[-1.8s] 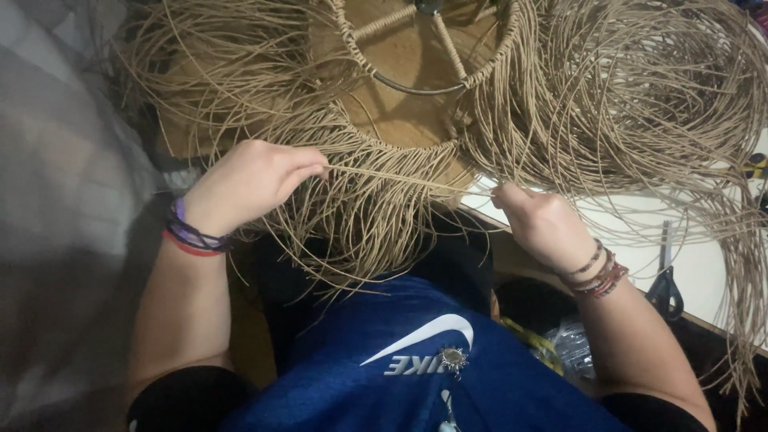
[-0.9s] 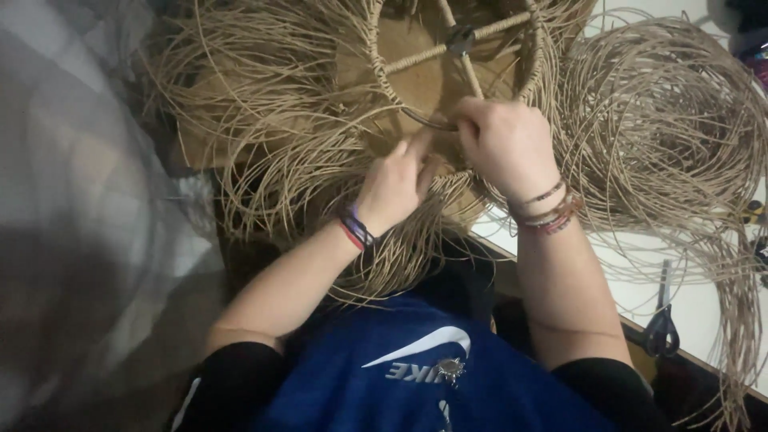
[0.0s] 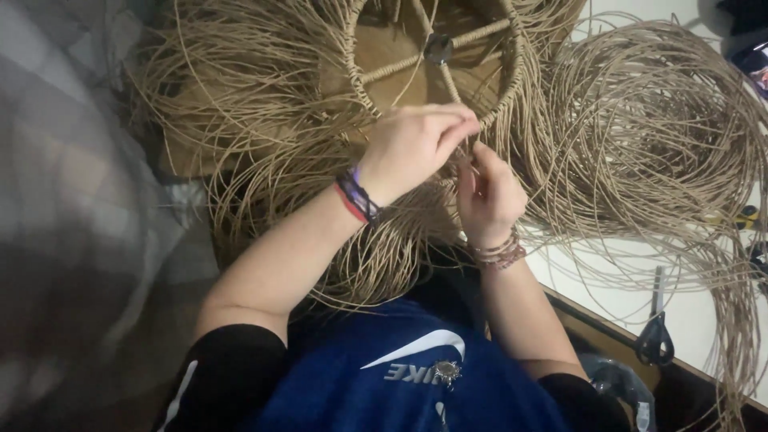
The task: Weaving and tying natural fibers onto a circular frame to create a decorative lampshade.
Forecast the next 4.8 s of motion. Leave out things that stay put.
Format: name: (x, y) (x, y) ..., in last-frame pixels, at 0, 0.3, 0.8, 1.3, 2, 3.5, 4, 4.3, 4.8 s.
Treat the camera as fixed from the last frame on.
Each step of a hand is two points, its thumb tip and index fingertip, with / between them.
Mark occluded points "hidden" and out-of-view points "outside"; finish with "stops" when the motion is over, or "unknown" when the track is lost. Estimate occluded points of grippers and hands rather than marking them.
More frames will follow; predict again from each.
tan fiber strand: (466, 150) (444, 159) (438, 193) (428, 191) (428, 136) (354, 135) hidden hidden hidden
left hand: (475, 126)/(470, 135) (441, 104)/(450, 103) (404, 168)/(421, 147) (402, 203)/(400, 178) (409, 29)/(402, 76) (330, 153)/(305, 170) (290, 201)/(280, 183) (508, 212)/(512, 206) (571, 138)/(551, 148)
right hand: (462, 158)/(473, 142) (443, 185)/(442, 183) (455, 177)/(445, 190) (446, 177)/(431, 186) (441, 178)/(440, 180) (382, 130)/(423, 149) (477, 226)/(471, 209) (578, 257)/(573, 253) (537, 285)/(532, 281)

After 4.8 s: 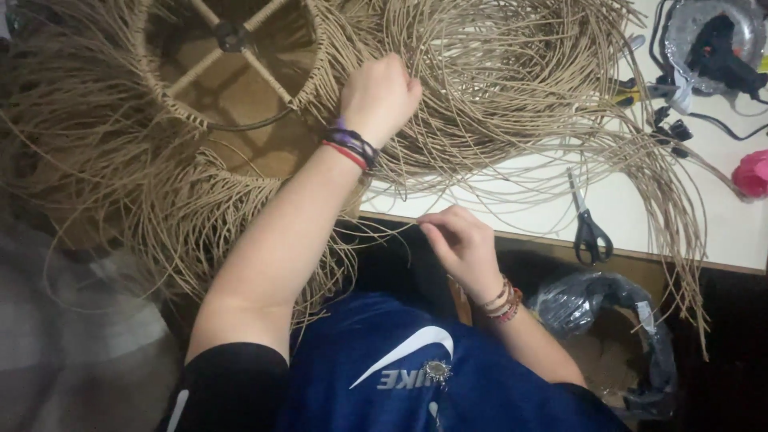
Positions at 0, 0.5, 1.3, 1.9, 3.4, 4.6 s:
tan fiber strand: (408, 66) (387, 128) (394, 214) (365, 174) (270, 221) (299, 233)
left hand: (413, 75)/(402, 92) (395, 156)/(402, 183) (396, 125)/(427, 126) (384, 251)/(381, 229) (239, 268)/(148, 211) (232, 235)/(244, 234)
right hand: (424, 226)/(420, 224) (476, 203)/(445, 170) (392, 264)/(407, 291) (361, 171)/(343, 187) (343, 231)/(345, 239) (370, 233)/(372, 248)

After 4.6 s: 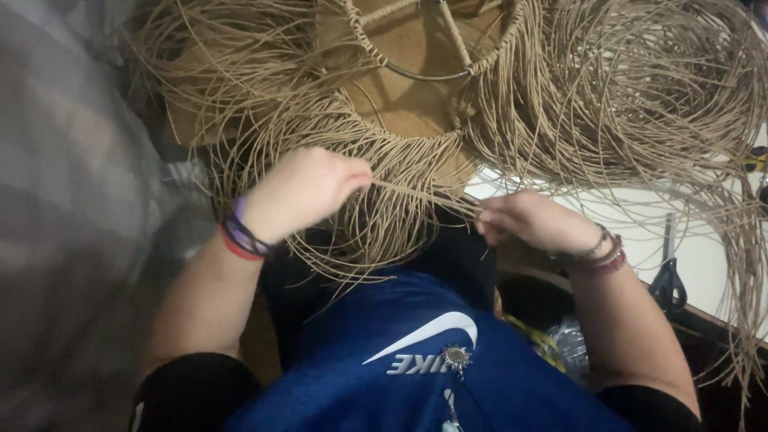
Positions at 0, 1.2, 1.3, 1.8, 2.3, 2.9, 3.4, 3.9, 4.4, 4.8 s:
tan fiber strand: (420, 196) (443, 179) (458, 143) (430, 86) (454, 104) (446, 117) (413, 132) (421, 70) (423, 63) (412, 95)
left hand: (369, 177)/(372, 181) (364, 211)/(382, 182) (383, 173)/(379, 115) (415, 113)/(412, 100) (446, 84)/(449, 94) (424, 123)/(439, 98) (376, 145)/(353, 134) outside/(376, 28) outside (371, 73)/(378, 125)
right hand: (483, 216)/(475, 231) (502, 172)/(488, 172) (498, 135)/(474, 138) (434, 88)/(439, 48) (450, 124)/(452, 117) (452, 118)/(446, 123) (442, 116)/(432, 121) (435, 112)/(434, 116) (432, 130)/(433, 137) (411, 162)/(403, 159)

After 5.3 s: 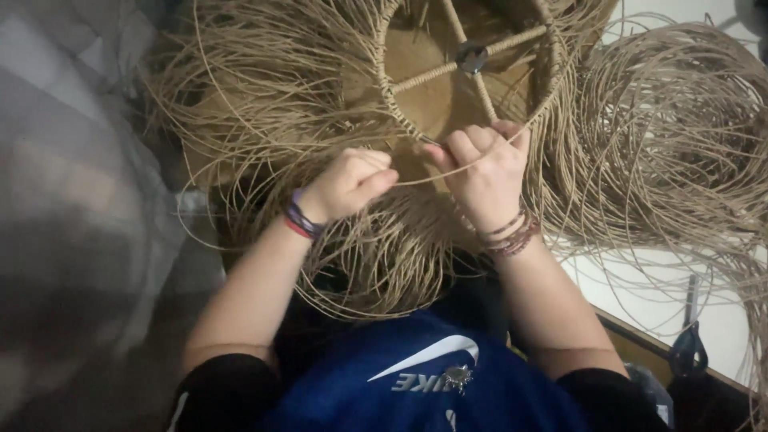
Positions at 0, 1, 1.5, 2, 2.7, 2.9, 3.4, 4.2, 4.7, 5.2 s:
tan fiber strand: hidden hidden (612, 167) (611, 208) (614, 284) (570, 295) (541, 284) (469, 250) (485, 276) (482, 274)
left hand: (399, 171)/(370, 197) (587, 242)/(581, 231) (626, 181)/(583, 181) (621, 200)/(613, 207) (536, 312)/(539, 304) (594, 270)/(617, 266) (536, 251)/(549, 264) (450, 191)/(473, 194) (488, 253)/(496, 253) (479, 253)/(485, 253)
right hand: (419, 146)/(453, 157) (554, 284)/(555, 276) (579, 299)/(574, 299) (637, 294)/(608, 259) (658, 263)/(625, 274) (545, 303)/(529, 315) (554, 292)/(552, 245) (493, 314)/(489, 318) (499, 289)/(494, 286) (496, 286)/(481, 289)

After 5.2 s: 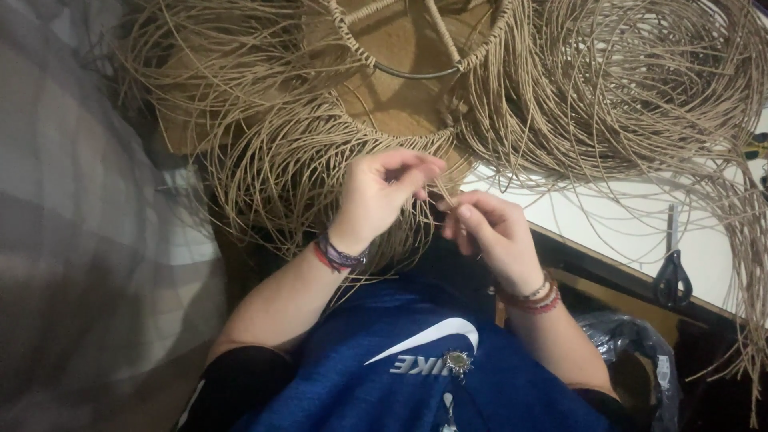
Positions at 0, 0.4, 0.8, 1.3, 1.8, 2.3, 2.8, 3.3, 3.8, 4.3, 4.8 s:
tan fiber strand: (442, 192) (467, 226) (407, 215) (417, 200) (404, 193) (393, 189) (401, 91) (436, 103) (438, 98) (437, 129) (390, 131)
left hand: (435, 167)/(440, 166) (446, 229)/(481, 191) (305, 197)/(312, 208) (369, 200)/(380, 200) (328, 174)/(339, 172) (316, 223)/(327, 212) (405, 126)/(394, 107) (437, 157)/(434, 153) (420, 65)/(417, 53) (431, 189)/(427, 119) (374, 153)/(344, 163)
right hand: (458, 205)/(446, 213) (453, 226)/(456, 240) (501, 238)/(499, 241) (474, 208)/(466, 205) (478, 218)/(483, 223) (480, 189)/(479, 192) (424, 72)/(421, 71) (444, 134)/(427, 119) (448, 110)/(445, 102) (449, 114)/(438, 123) (437, 114)/(426, 121)

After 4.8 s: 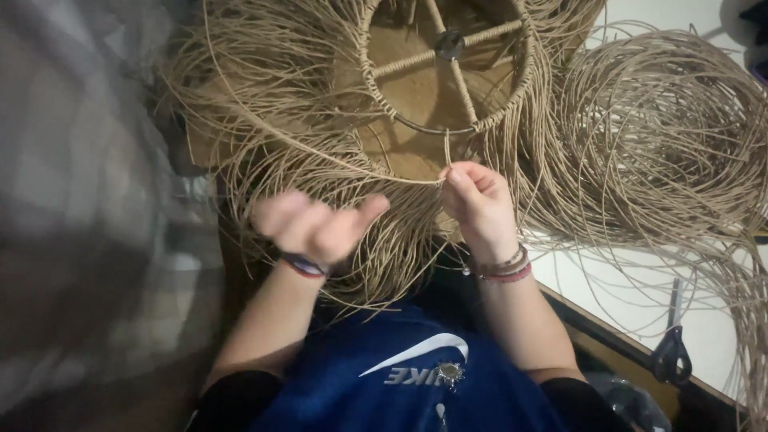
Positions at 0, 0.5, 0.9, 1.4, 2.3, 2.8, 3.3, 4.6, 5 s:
tan fiber strand: (402, 181) (431, 138) (430, 125) (420, 161) (361, 123) (368, 118) hidden hidden hidden
tan fiber strand: hidden hidden hidden hidden hidden hidden hidden (555, 266) (611, 257)
left hand: (383, 206)/(353, 211) (406, 50)/(397, 103) (401, 9)/(387, 57) (401, 188)/(398, 226) (349, 161)/(344, 135) (372, 119)/(364, 121) (421, 206)/(430, 190) (565, 288)/(557, 287) (569, 291)/(575, 275)
right hand: (448, 171)/(438, 176) (447, 175)/(443, 175) (437, 183)/(438, 189) (398, 219)/(396, 202) (402, 127)/(409, 126) (386, 119)/(405, 131) (440, 194)/(439, 160) (702, 294)/(657, 249) (620, 253)/(586, 254)

